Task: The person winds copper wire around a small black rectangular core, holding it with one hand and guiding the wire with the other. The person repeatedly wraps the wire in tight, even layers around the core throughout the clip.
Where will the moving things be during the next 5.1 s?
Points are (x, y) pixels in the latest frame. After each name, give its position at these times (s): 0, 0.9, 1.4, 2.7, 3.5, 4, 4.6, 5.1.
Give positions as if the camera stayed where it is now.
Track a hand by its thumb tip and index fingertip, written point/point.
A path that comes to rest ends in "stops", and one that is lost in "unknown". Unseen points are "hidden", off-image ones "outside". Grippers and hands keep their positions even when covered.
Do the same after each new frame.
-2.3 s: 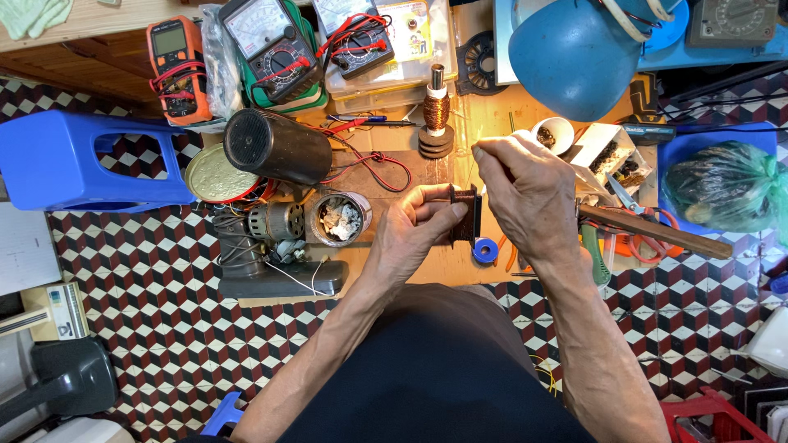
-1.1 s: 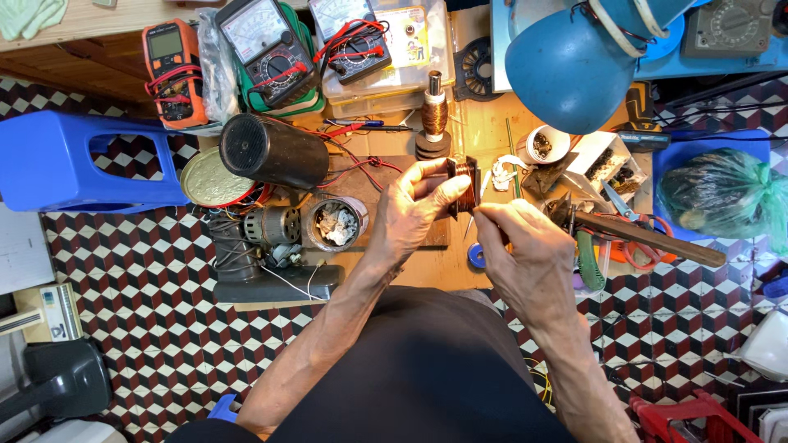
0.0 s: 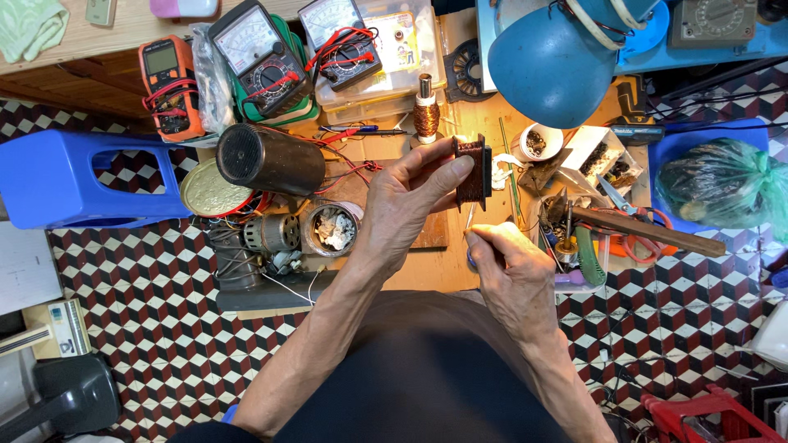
black rectangular core with copper winding: (472, 172) (457, 219) (456, 218) (452, 201) (463, 172) (463, 173) (462, 191) (452, 216)
thin copper wire strand: (468, 230) (455, 159) (454, 157) (458, 174) (464, 216) (466, 220) (464, 221) (448, 167)
left hand: (458, 165)/(458, 144) (447, 211)/(450, 193) (446, 209)/(444, 191) (450, 194)/(439, 178) (449, 169)/(448, 148) (449, 170)/(448, 147) (450, 184)/(456, 162) (443, 211)/(439, 187)
right hand: (473, 239)/(471, 231) (461, 163)/(460, 155) (460, 163)/(459, 153) (462, 181)/(464, 173) (469, 225)/(469, 218) (469, 231)/(469, 224) (471, 215)/(466, 210) (455, 171)/(454, 162)

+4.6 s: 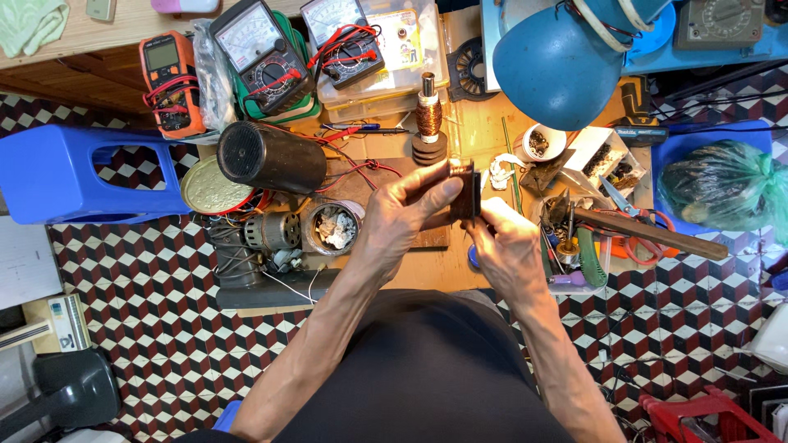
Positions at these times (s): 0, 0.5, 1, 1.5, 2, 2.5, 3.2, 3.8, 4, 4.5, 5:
black rectangular core with copper winding: (464, 192) (453, 217) (465, 218) (470, 219) (468, 216) (450, 184) (468, 165) (468, 170) (472, 176) (468, 230) (468, 232)
thin copper wire strand: (465, 221) (450, 167) (459, 152) (471, 155) (476, 167) (465, 205) (470, 223) (471, 223) (471, 217) (459, 164) (460, 150)
left hand: (452, 185)/(458, 162) (444, 211)/(441, 187) (451, 213)/(454, 188) (459, 215)/(461, 193) (461, 209)/(459, 188) (450, 176)/(442, 155) (454, 162)/(452, 137) (455, 167)/(457, 142) (456, 169)/(459, 145) (460, 222)/(458, 190) (458, 229)/(463, 203)
right hand: (472, 216)/(467, 210) (457, 171)/(456, 163) (471, 161)/(467, 152) (480, 162)/(480, 155) (480, 177)/(481, 166) (469, 213)/(471, 207) (473, 235)/(471, 226) (473, 234)/(473, 224) (475, 227)/(473, 219) (470, 173)/(468, 164) (467, 160)/(466, 146)

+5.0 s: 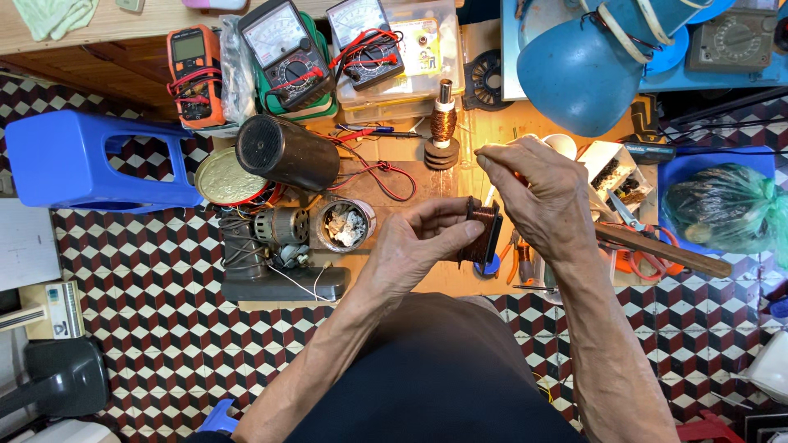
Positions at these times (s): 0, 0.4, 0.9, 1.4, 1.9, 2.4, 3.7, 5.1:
black rectangular core with copper winding: (480, 234) (477, 232) (476, 231) (475, 227) (472, 225) (458, 181) (473, 170) (473, 231)
thin copper wire strand: (477, 153) (479, 144) (478, 144) (483, 141) (483, 143) (471, 193) (474, 224) (476, 157)
left hand: (471, 229)/(476, 206) (468, 224)/(468, 204) (467, 222)/(467, 202) (468, 220)/(465, 201) (464, 217)/(464, 200) (449, 173)/(448, 161) (460, 167)/(456, 144) (464, 224)/(463, 209)
right hand: (483, 163)/(483, 150) (489, 152)/(487, 145) (488, 150)/(486, 143) (491, 148)/(489, 141) (492, 151)/(490, 143) (478, 202)/(477, 200) (479, 233)/(477, 228) (483, 165)/(482, 159)

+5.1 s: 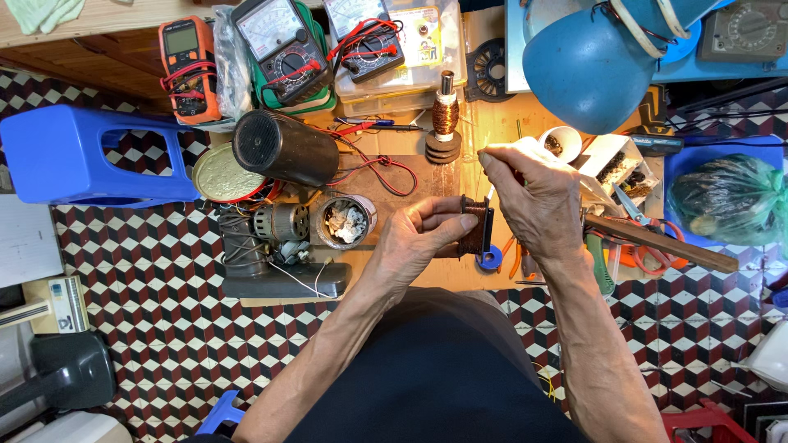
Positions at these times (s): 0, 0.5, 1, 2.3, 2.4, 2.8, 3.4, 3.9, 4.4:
black rectangular core with copper winding: (475, 228) (475, 224) (467, 205) (485, 171) (484, 171) (488, 180) (486, 213) (475, 219) (473, 217)
thin copper wire strand: (479, 153) (481, 156) (480, 185) (478, 228) (476, 228) (477, 222) (482, 175) (480, 143) (479, 142)
left hand: (466, 221)/(465, 205) (467, 218)/(467, 202) (460, 196)/(462, 184) (473, 168)/(469, 144) (471, 168)/(466, 146) (472, 176)/(474, 151) (470, 207)/(475, 186) (464, 212)/(469, 194) (463, 211)/(465, 191)
right hand: (486, 161)/(485, 154) (488, 161)/(487, 155) (482, 191)/(484, 191) (482, 239)/(479, 232) (481, 240)/(480, 234) (484, 231)/(480, 224) (491, 180)/(488, 170) (488, 150)/(485, 139) (487, 149)/(486, 139)

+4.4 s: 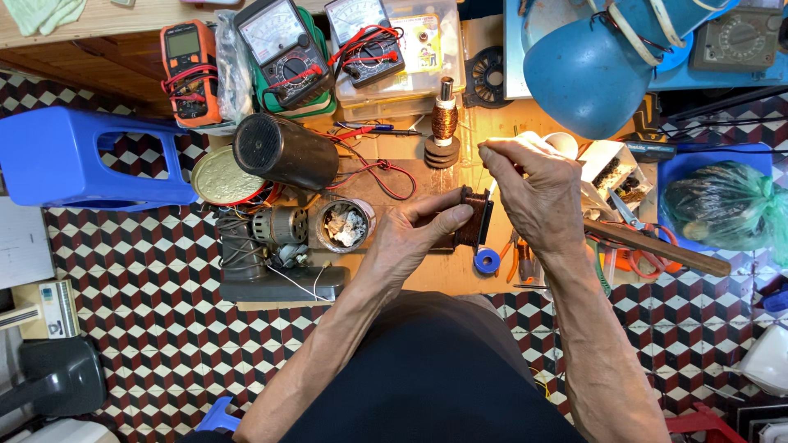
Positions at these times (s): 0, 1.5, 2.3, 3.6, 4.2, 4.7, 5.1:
black rectangular core with copper winding: (473, 220) (471, 215) (476, 154) (484, 226) (474, 226) (468, 215) (467, 180)
thin copper wire strand: (479, 146) (476, 147) (478, 227) (474, 173) (479, 149) (479, 157) (473, 203)
left hand: (463, 214)/(464, 195) (461, 212)/(461, 194) (458, 154)/(454, 126) (473, 220)/(473, 195) (463, 218)/(464, 200) (461, 209)/(456, 190) (457, 173)/(456, 155)
right hand: (486, 153)/(485, 144) (483, 154)/(482, 147) (484, 236)/(481, 229) (484, 182)/(481, 173) (486, 154)/(486, 147) (489, 166)/(488, 160) (479, 213)/(478, 206)

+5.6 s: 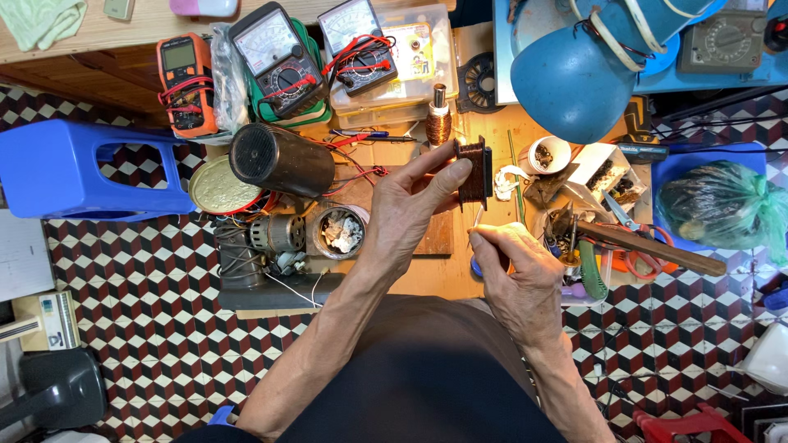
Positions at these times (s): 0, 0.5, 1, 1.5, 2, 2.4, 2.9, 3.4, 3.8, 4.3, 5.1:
black rectangular core with copper winding: (473, 174) (473, 178) (481, 200) (471, 240) (471, 237) (471, 235) (472, 233) (471, 186) (487, 178) (488, 180) (474, 229)
thin copper wire strand: (470, 230) (471, 226) (476, 229) (474, 146) (476, 147) (477, 145) (477, 145) (474, 216) (478, 234) (479, 237) (464, 157)
left hand: (458, 170)/(456, 147) (459, 175)/(457, 152) (465, 193)/(465, 171) (459, 234)/(464, 211) (460, 232)/(464, 212) (462, 229)/(462, 209) (463, 228)/(463, 209) (465, 176)/(465, 162) (474, 170)/(472, 151) (475, 172)/(471, 152) (462, 223)/(459, 200)
right hand: (474, 239)/(472, 232) (474, 235)/(472, 228) (480, 227)/(477, 228) (483, 155)/(482, 145) (481, 153)/(481, 146) (485, 153)/(483, 144) (485, 153)/(482, 145) (479, 224)/(479, 221) (484, 243)/(485, 234) (481, 244)/(480, 237) (472, 171)/(468, 160)

